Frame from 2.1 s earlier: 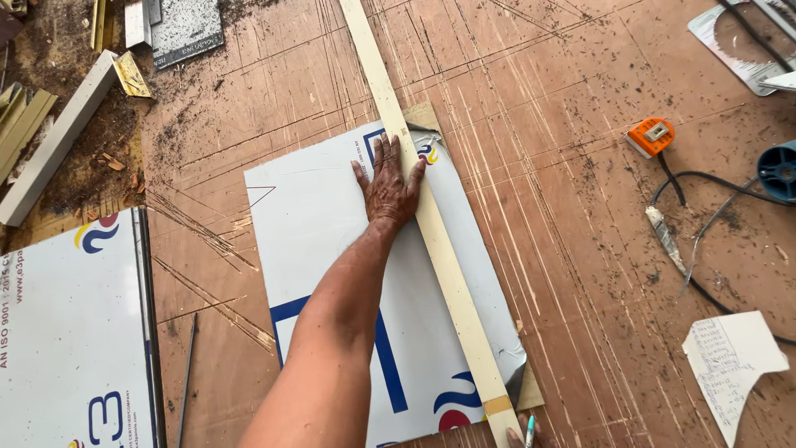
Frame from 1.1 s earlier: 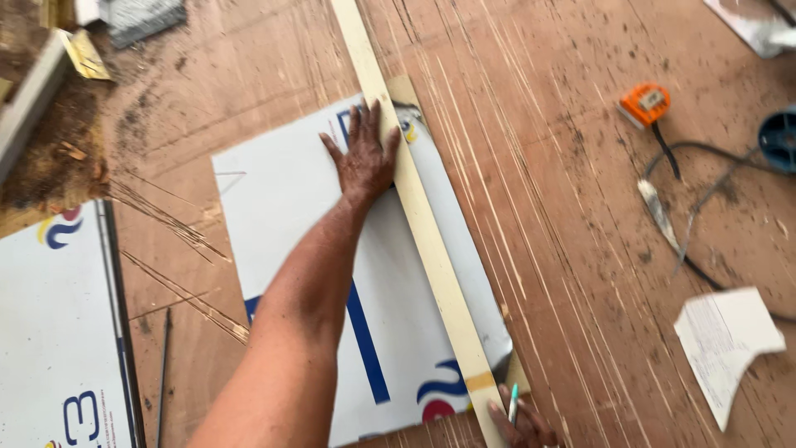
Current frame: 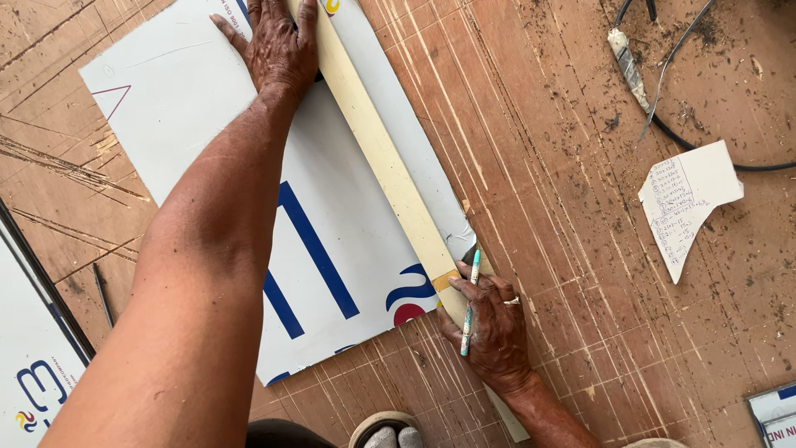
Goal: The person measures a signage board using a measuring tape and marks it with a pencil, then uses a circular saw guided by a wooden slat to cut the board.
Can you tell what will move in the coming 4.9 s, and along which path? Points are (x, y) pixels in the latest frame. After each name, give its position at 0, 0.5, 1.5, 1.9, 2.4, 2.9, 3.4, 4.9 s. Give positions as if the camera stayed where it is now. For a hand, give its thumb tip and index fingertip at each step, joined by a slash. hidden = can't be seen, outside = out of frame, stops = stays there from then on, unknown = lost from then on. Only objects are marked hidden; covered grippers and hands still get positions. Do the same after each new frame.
long cream wooden slat: (342, 82) (346, 84) (338, 75) (340, 71) (346, 82) outside stops
teal pencil: (470, 304) (470, 305) (470, 308) (474, 296) (471, 291) (465, 286) (663, 247) outside
left hand: (309, 5)/outside (310, 5)/outside outside outside (315, 9)/outside (377, 146)/(349, 115) (382, 133)/(352, 103) (376, 118)/(341, 98)
right hand: (439, 313)/(455, 276) (442, 316)/(457, 279) (449, 317)/(453, 287) (453, 313)/(455, 285) (452, 312)/(454, 288) (445, 305)/(447, 285) (605, 249)/(623, 217) (738, 104)/(790, 67)

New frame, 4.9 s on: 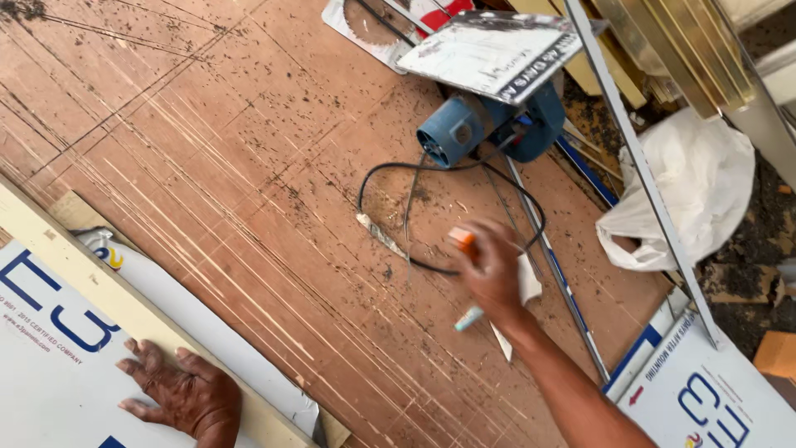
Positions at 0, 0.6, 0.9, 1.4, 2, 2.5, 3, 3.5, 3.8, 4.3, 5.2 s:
teal pencil: (470, 317) (528, 412) stops
orange measuring tape: (464, 241) (531, 316) stops
blue circular saw: (493, 115) (493, 115) (507, 110) (458, 75) (454, 241) (451, 397) (454, 444) outside outside (504, 430) (627, 383)
left hand: (182, 352)/(139, 344) (190, 352)/(152, 340) (190, 356)/(150, 343) (194, 363)/(157, 350) (214, 345)/(176, 335) (208, 352)/(174, 338) (216, 353)/(184, 340) (217, 355)/(184, 340) stops
right hand: (449, 250)/(461, 226) (573, 205)/(551, 215) (576, 133)/(530, 132) (525, 51)/(519, 52) unknown

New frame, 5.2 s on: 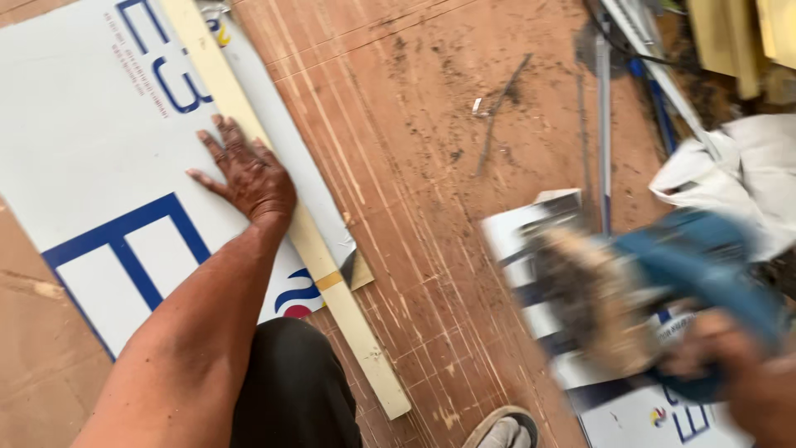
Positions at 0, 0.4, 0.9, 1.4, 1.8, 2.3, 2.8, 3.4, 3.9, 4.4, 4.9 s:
blue circular saw: (647, 292) (494, 297) (470, 313) (467, 313) (466, 313) (456, 295) (448, 280) (431, 260) (423, 246) (417, 235) (413, 222)
right hand: (671, 353)/(646, 355) (519, 365)/(516, 345) (477, 388)/(480, 366) (477, 397)/(482, 367) (475, 392)/(479, 363) (467, 370)/(470, 352) (456, 352)/(461, 342) (439, 329)/(445, 323) (431, 312)/(437, 308) (419, 283)/(429, 276) (408, 260)/(418, 257)

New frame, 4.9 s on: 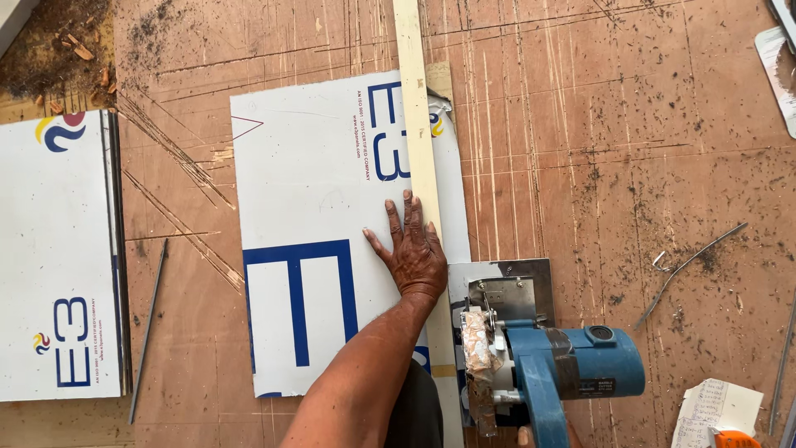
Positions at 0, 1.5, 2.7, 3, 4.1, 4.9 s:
blue circular saw: (541, 358) (523, 268) (514, 189) (507, 172) (494, 126) (487, 81)
left hand: (429, 227)/(418, 195) (430, 226)/(418, 197) (442, 233)/(430, 204) (443, 234)/(431, 203) (452, 227)/(439, 196) (452, 219)/(439, 187)
right hand: (523, 396)/(532, 394) (514, 323)/(528, 335) (512, 243)/(521, 252) (508, 222)/(518, 232) (518, 155)/(520, 171) (520, 92)/(521, 108)

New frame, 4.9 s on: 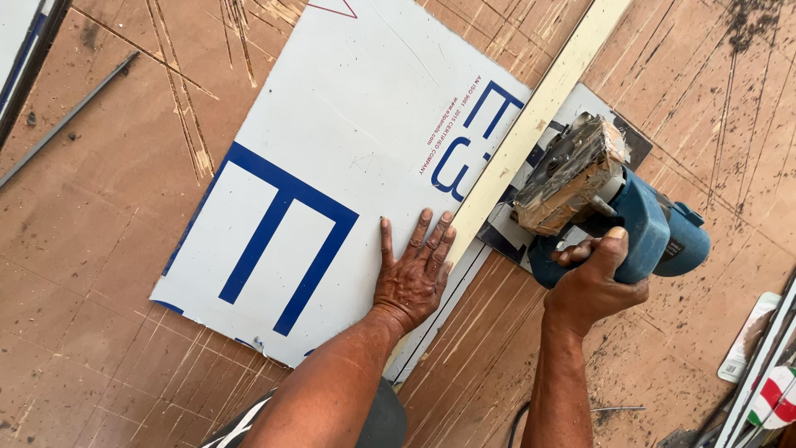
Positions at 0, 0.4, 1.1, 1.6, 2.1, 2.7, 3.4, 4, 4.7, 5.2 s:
blue circular saw: (607, 202) (631, 169) (677, 124) (709, 105) (774, 219) outside stops
thin offcut strip of board: (445, 311) (445, 311) (445, 311) (445, 311) (445, 311) (445, 311) (472, 296) (479, 289) (548, 336) hidden
left hand: (447, 264)/(456, 226) (449, 260)/(460, 222) (449, 258)/(461, 221) (450, 250)/(458, 212) (448, 251)/(456, 213) (449, 243)/(458, 206) (444, 241)/(455, 206) (455, 239)/(463, 201) (471, 218)/(481, 175) (459, 221)/(465, 179)
right hand: (617, 230)/(601, 239) (647, 196)/(629, 205) (690, 143)/(671, 150) (733, 89)/(709, 105) outside (589, 286)/(595, 283) (446, 307)/(479, 297) (433, 304)/(453, 306) (485, 407)/(486, 404) outside

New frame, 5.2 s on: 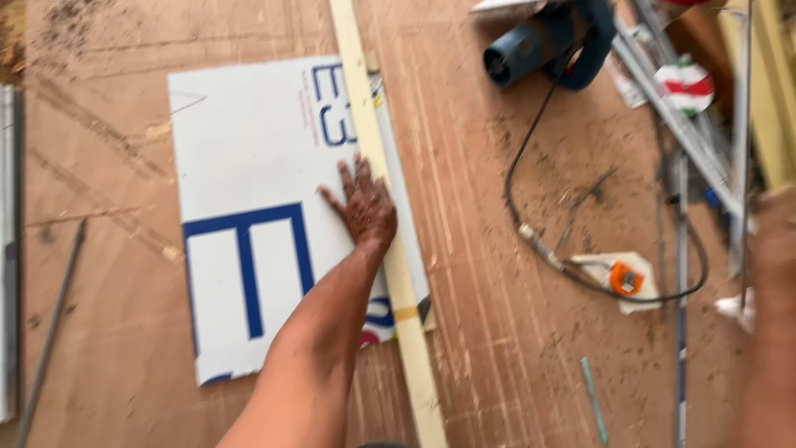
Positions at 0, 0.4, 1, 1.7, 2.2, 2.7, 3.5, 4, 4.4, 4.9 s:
white signage board with large blue E: (296, 205) (296, 205) (296, 205) (303, 205) (208, 233) (197, 319) (253, 302) (240, 258) (246, 267) (246, 267)
long cream wooden slat: (362, 112) (382, 143) (462, 146) (429, 113) stops
orange measuring tape: (626, 279) (626, 279) (626, 279) (626, 279) (626, 279) (626, 279) (626, 279) (626, 279) (626, 279) (647, 284)
left hand: (379, 182)/(361, 158) (387, 205)/(364, 171) (230, 436)/(199, 401) (209, 323)/(197, 328) outside/(133, 402) outside (50, 350)/(67, 353) (176, 330)/(130, 311) (194, 351)/(147, 323) unknown
right hand: (717, 238)/(733, 254) (421, 360)/(455, 333) (536, 294)/(532, 277) (428, 285)/(447, 277) (366, 315)/(355, 317) (277, 415)/(271, 407) (300, 404)/(299, 399) (381, 360)/(381, 340) (709, 361)/(703, 345) (640, 301)/(657, 278)

